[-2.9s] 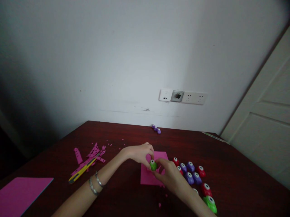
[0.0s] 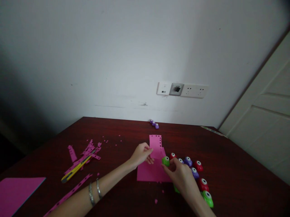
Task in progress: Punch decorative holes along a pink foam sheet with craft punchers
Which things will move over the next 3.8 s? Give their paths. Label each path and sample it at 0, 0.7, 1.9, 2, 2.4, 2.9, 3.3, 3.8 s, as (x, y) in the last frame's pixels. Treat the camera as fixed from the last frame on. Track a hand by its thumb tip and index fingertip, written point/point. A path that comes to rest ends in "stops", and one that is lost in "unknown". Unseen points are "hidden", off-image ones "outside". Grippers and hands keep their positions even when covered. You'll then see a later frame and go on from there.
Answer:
green craft punch: (166, 161) (162, 165) (158, 170) stops
small perforated pink foam sheet: (155, 147) (157, 153) (152, 161) stops
left hand: (154, 148)/(150, 150) (153, 155)/(151, 155) (150, 166)/(149, 156) (150, 166)/(149, 155) (148, 159)/(150, 156) (151, 169)/(155, 165) (151, 156)/(154, 157) (160, 165)/(153, 173)
right hand: (165, 164)/(169, 168) (162, 168)/(165, 170) (158, 175)/(162, 174) (158, 175)/(162, 174) (162, 175)/(163, 169) (163, 177)/(160, 169) (161, 167)/(164, 167) (157, 166)/(165, 174)

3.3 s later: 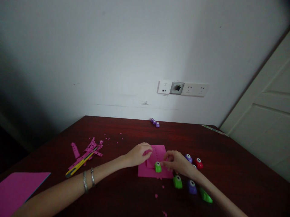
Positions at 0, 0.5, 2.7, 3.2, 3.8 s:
left hand: (151, 153)/(154, 154) (160, 161)/(154, 168) (164, 168)/(154, 169) (154, 155)/(153, 153) (151, 162)/(153, 159)
right hand: (161, 163)/(164, 163) (157, 162)/(165, 170) (156, 164)/(166, 170) (158, 163)/(163, 170) (157, 167)/(161, 172)

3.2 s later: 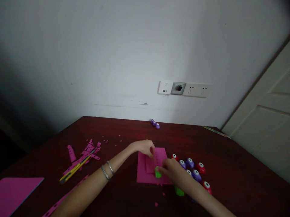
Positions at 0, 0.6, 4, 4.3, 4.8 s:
green craft punch: (158, 173) (158, 171) (179, 208) stops
purple craft punch: (158, 126) (158, 126) (158, 125) (155, 146) (151, 150)
left hand: (154, 159)/(153, 156) (151, 167)/(153, 163) (160, 130)/(159, 125) (156, 151)/(156, 143) (152, 155)/(152, 148)
right hand: (158, 167)/(164, 175) (158, 172)/(161, 177) (186, 191)/(191, 207) (179, 186)/(184, 201) (167, 170)/(163, 169)

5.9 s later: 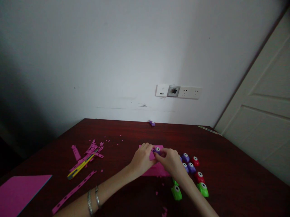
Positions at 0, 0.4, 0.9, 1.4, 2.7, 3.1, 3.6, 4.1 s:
purple craft punch: (158, 151) (165, 163) (164, 166) (165, 165) (167, 161) (165, 163) (165, 164) (161, 166)
small perforated pink foam sheet: (154, 162) (152, 157) (152, 156) (153, 156) (155, 148) (155, 150) (156, 150) (155, 155)
left hand: (157, 160)/(155, 151) (147, 154)/(145, 150) (149, 153)/(147, 148) (149, 153)/(148, 147) (150, 144)/(149, 147) (150, 145)/(149, 149) (151, 146)/(150, 148) (151, 149)/(148, 151)
right hand: (157, 152)/(159, 159) (165, 164)/(167, 170) (164, 168)/(164, 172) (165, 167)/(164, 170) (165, 164)/(167, 166) (164, 165)/(166, 168) (163, 166)/(166, 169) (161, 168)/(162, 171)

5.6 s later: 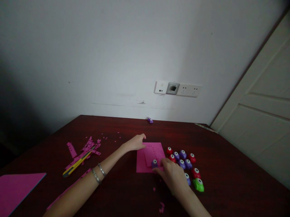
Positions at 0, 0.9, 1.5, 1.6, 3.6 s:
left hand: (145, 147)/(147, 142) (146, 159)/(152, 156) (147, 151)/(148, 153) (152, 154)/(149, 159) (159, 165)/(149, 164)
right hand: (157, 167)/(161, 168) (159, 168)/(160, 166) (160, 163)/(169, 169) (158, 161)/(169, 167) (154, 162)/(162, 166)

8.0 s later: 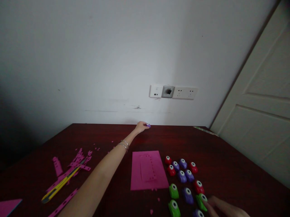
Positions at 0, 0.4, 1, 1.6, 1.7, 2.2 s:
purple craft punch: (148, 125) (145, 140) (146, 163) (149, 175) (151, 176) (157, 176)
left hand: (149, 128)/(149, 127) (144, 146)/(146, 142) (145, 171)/(148, 165) (146, 183)/(155, 178) (143, 175)/(151, 167) (144, 161)/(141, 156)

